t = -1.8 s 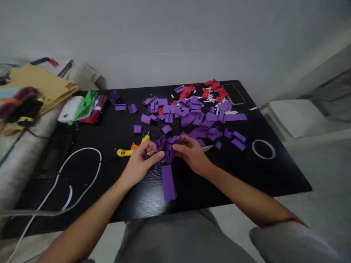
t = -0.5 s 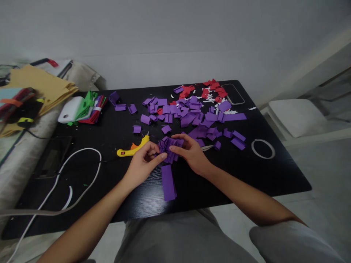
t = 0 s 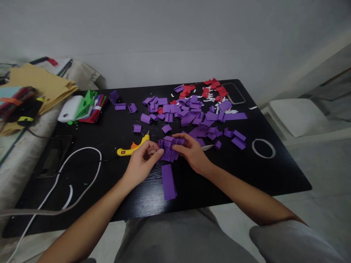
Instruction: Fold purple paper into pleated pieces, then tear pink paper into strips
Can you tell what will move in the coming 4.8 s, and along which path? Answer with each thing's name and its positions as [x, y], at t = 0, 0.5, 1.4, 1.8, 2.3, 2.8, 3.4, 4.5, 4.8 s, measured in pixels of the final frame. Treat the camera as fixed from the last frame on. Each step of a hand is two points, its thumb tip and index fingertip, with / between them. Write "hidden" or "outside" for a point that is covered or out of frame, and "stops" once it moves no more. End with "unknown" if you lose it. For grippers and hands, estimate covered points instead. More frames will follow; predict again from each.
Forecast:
stack of folded purple paper pieces: [169, 148] [167, 149] [168, 149] [170, 148] [170, 149] [167, 151] [163, 161] [170, 158] [171, 160]
left hand: [164, 150]/[159, 152] [168, 155]/[160, 154] [164, 152]/[159, 150] [168, 156]/[167, 150] [168, 157]/[164, 153] [166, 157]/[167, 151] [166, 161]/[164, 152] [169, 162]/[174, 148] [174, 166]/[175, 152]
right hand: [171, 146]/[173, 137] [169, 152]/[167, 139] [170, 148]/[170, 138] [168, 152]/[169, 136] [167, 153]/[166, 138] [167, 151]/[174, 142] [167, 151]/[172, 152] [161, 166]/[163, 149] [162, 164]/[162, 149]

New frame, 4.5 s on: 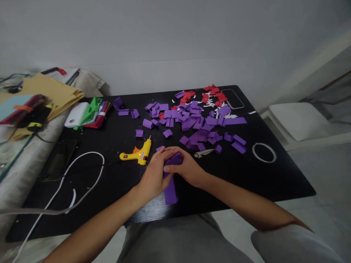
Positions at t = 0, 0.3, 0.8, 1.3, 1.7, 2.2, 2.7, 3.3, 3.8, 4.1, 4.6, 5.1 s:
stack of folded purple paper pieces: [172, 162] [172, 164] [172, 174] [171, 173] [165, 173] [167, 174] [167, 170] [165, 165] [167, 155] [167, 154] [158, 152] [111, 124]
left hand: [170, 166]/[175, 152] [175, 170]/[176, 156] [180, 188]/[183, 156] [178, 181]/[179, 161] [175, 176]/[173, 156] [177, 180]/[176, 154] [171, 180]/[174, 146] [165, 175]/[168, 142] [164, 158]/[161, 147] [163, 158]/[165, 152] [152, 150]/[155, 144] [112, 126]/[111, 122]
right hand: [162, 170]/[164, 153] [163, 168]/[163, 153] [164, 183]/[159, 163] [163, 179]/[160, 155] [166, 162]/[160, 158] [163, 177]/[160, 160] [163, 169]/[161, 158] [166, 181]/[159, 159] [165, 162]/[173, 158] [164, 164]/[169, 148] [165, 163]/[169, 145] [169, 155]/[170, 149]

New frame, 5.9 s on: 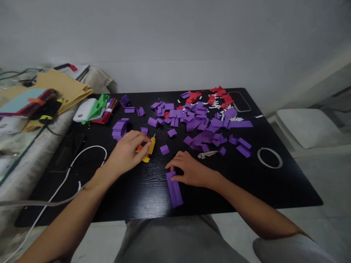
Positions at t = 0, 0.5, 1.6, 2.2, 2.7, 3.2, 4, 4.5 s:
long purple paper strip: [174, 188] [168, 165] [169, 162] [168, 161] [169, 159] [170, 161] [169, 160] [171, 162]
left hand: [149, 143]/[150, 144] [168, 155]/[169, 151] [169, 153]/[164, 165] [165, 152]/[163, 160] [168, 152]/[166, 156] [168, 157]/[166, 154] stops
right hand: [171, 180]/[166, 171] [174, 153]/[178, 148] [174, 152]/[175, 150] [173, 155]/[174, 150] [172, 154]/[174, 155] [171, 157]/[175, 154] [170, 161]/[172, 156] [171, 160]/[173, 150]

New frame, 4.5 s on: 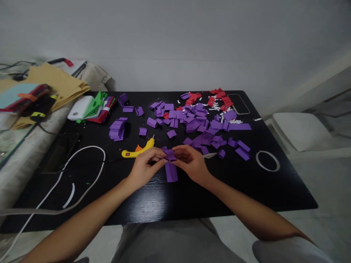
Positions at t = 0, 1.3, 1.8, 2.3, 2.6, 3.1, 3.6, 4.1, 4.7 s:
long purple paper strip: [171, 164] [167, 169] [167, 170] [166, 168] [167, 167] [167, 168] [169, 170] [168, 161] [168, 158]
left hand: [166, 160]/[166, 158] [161, 157]/[168, 154] [161, 156]/[165, 154] [168, 158]/[166, 155] [165, 156]/[167, 154] [166, 157]/[168, 155] [166, 161]/[170, 153] [164, 156]/[162, 151] [168, 161]/[168, 155]
right hand: [170, 162]/[172, 152] [171, 161]/[173, 151] [173, 157]/[172, 155] [170, 161]/[172, 155] [171, 158]/[173, 152] [172, 157]/[175, 153] [173, 154]/[170, 153] [170, 161]/[172, 153] [170, 162]/[170, 155]

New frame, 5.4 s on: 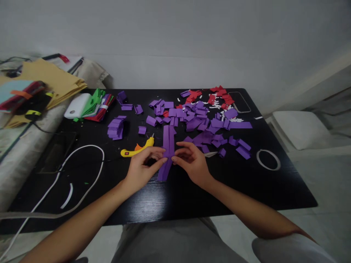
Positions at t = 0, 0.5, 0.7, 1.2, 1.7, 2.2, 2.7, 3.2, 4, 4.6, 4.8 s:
long purple paper strip: [167, 154] [163, 177] [164, 176] [160, 172] [173, 173] [169, 174] [168, 157] [168, 157] [169, 162] [164, 159] [164, 159]
left hand: [166, 159]/[165, 151] [161, 158]/[167, 160] [163, 160]/[169, 161] [162, 156]/[160, 159] [158, 159]/[158, 160] [164, 161]/[167, 157] [164, 157]/[159, 154] [167, 161]/[169, 156] [165, 154]/[163, 154] [158, 146]/[156, 152] [157, 146]/[155, 153]
right hand: [172, 159]/[176, 145] [174, 156]/[172, 154] [169, 161]/[171, 161] [174, 158]/[177, 159] [173, 157]/[175, 159] [171, 157]/[170, 156] [172, 158]/[179, 154] [171, 160]/[171, 156] [168, 162]/[169, 160] stops

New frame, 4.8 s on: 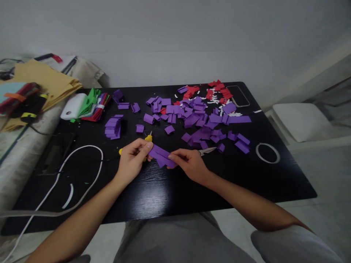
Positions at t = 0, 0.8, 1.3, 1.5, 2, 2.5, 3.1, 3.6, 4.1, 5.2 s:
long purple paper strip: [162, 156] [159, 154] [159, 154] [159, 155] [162, 164] [166, 165] [166, 169] [164, 174] [165, 167] [166, 161]
left hand: [154, 143]/[153, 151] [149, 141]/[150, 147] [149, 142]/[150, 146] [148, 142]/[148, 146] [155, 147]/[154, 154] [160, 150]/[154, 160] [162, 157]/[163, 153] [159, 163]/[173, 164] [157, 164]/[162, 166] [156, 162]/[166, 161]
right hand: [167, 156]/[166, 159] [168, 157]/[167, 159] [169, 156]/[167, 159] [169, 156]/[167, 160] [164, 165]/[165, 168] [164, 163]/[165, 165] [169, 160]/[170, 152] [168, 160]/[168, 156] [170, 163]/[165, 154] [173, 160]/[166, 150]

